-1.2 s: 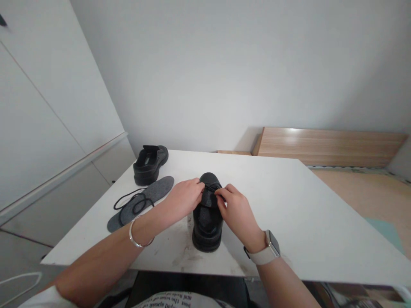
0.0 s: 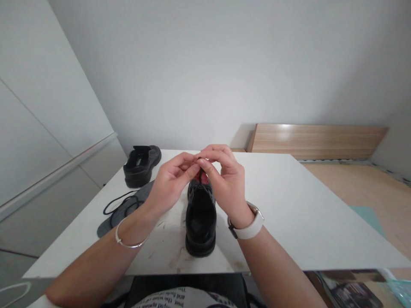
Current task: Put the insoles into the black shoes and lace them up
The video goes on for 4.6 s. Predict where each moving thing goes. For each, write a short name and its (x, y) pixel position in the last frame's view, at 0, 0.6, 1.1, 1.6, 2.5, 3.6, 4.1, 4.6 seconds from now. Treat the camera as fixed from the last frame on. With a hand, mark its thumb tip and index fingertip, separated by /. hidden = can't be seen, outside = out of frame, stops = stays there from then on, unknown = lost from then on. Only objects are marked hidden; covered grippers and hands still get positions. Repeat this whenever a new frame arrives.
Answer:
black shoelace: (200, 178) (202, 180) (200, 191) (198, 194) (200, 192) (203, 187) (206, 187) (208, 188)
left hand: (201, 165)/(203, 165) (196, 165)/(201, 163) (178, 182)/(181, 184) (189, 197)/(188, 201) (190, 202)/(198, 198) (204, 191)/(205, 191) (205, 195)/(206, 202) (202, 190)/(206, 196)
right hand: (200, 160)/(195, 159) (213, 166)/(213, 168) (223, 189)/(221, 189) (212, 195)/(206, 200) (211, 204)/(203, 203) (204, 183)/(204, 182) (201, 186)/(198, 188) (222, 181)/(222, 183)

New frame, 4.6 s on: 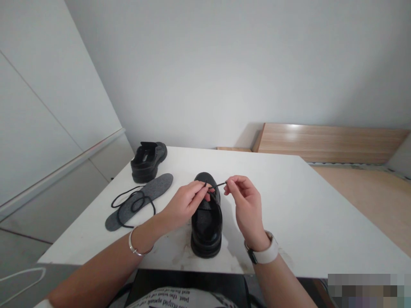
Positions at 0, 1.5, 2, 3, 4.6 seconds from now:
black shoe: (207, 216) (207, 216) (207, 216) (207, 216) (243, 196)
black shoelace: (215, 187) (215, 194) (212, 195) (213, 195) (312, 184)
left hand: (208, 189)/(212, 195) (217, 196)/(213, 193) (208, 194)/(210, 196) (210, 195)/(214, 196) (144, 167)/(141, 167)
right hand: (229, 181)/(229, 183) (214, 195)/(217, 197) (217, 198)/(215, 199) (212, 191)/(208, 192) (254, 219)/(254, 222)

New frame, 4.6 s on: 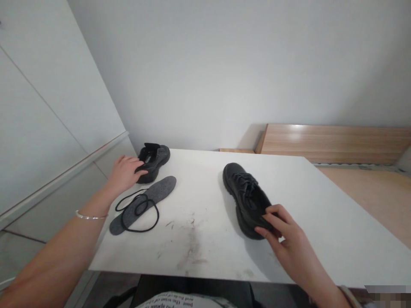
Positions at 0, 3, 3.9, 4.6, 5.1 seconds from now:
black shoe: (248, 199) (316, 199) stops
black shoe: (152, 163) (198, 205) (201, 205) (196, 222) (196, 222)
gray insole: (144, 204) (144, 204) (134, 216) (140, 187) (219, 200)
left hand: (147, 170)/(145, 170) (150, 200)/(147, 190) (168, 188)/(166, 181) (149, 176)/(130, 181) (203, 206)/(201, 212)
right hand: (260, 224)/(260, 227) (315, 249)/(317, 252) (188, 234)/(195, 231) (183, 228)/(198, 201) (202, 217)/(218, 202)

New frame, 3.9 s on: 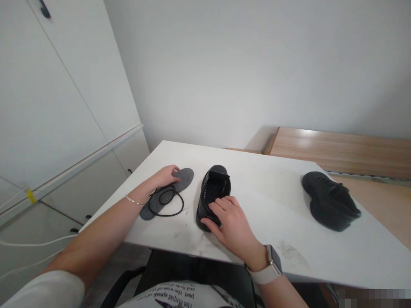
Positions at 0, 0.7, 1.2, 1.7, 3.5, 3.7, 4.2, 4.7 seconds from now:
black shoe: (214, 196) (222, 202) (222, 202) hidden (224, 209) (225, 207) (223, 208) (220, 211)
gray insole: (167, 193) hidden (257, 180) (234, 214) hidden hidden hidden hidden
left hand: (183, 179)/(180, 172) (193, 157)/(178, 159) (235, 186)/(230, 192) unknown
right hand: (204, 219)/(210, 217) (208, 207)/(225, 184) (224, 201)/(240, 189) (234, 214)/(228, 222) (217, 192)/(216, 199) (223, 193)/(220, 197) (224, 206)/(215, 200) (216, 214)/(214, 210)

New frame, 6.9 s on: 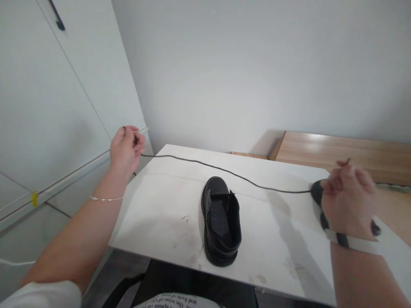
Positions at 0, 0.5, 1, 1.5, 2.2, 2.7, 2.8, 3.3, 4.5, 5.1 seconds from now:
black shoelace: (225, 171) (219, 173) (219, 172) (221, 172) (225, 172) (225, 173) (225, 174) (225, 174) (223, 177) (232, 188)
left hand: (132, 126)/(147, 131) (206, 196)/(205, 201) (200, 195)/(202, 197) (203, 192)/(206, 195) (203, 192)/(210, 191) (202, 191)/(209, 194) (202, 191)/(210, 194) (209, 193)/(212, 196) (208, 191)/(208, 195) (225, 190)/(224, 191)
right hand: (341, 164)/(342, 167) (235, 195)/(235, 200) (231, 195)/(230, 198) (231, 195)/(227, 196) (232, 195)/(226, 180) (222, 203)/(219, 206) (226, 201)/(218, 201) (227, 196)/(220, 198) (222, 193)/(219, 196) (228, 189)/(225, 188)

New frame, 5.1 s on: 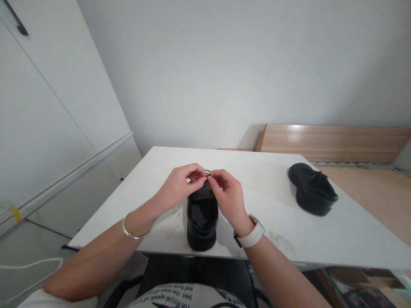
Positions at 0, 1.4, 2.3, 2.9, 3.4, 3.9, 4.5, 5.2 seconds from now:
black shoe: (202, 213) (202, 213) (200, 210) (202, 209) (204, 206) stops
black shoelace: (207, 173) (203, 169) (205, 136) (197, 110) (221, 104) (213, 120) (211, 172) (208, 179)
left hand: (206, 179)/(206, 180) (193, 181)/(190, 181) (210, 174)/(209, 179) (218, 194)/(215, 181) (217, 179)/(208, 164) (234, 124)/(229, 116) (131, 113)/(139, 122) (159, 162)/(157, 163)
right hand: (208, 177)/(207, 177) (204, 184)/(198, 181) (219, 68)/(210, 70) unknown

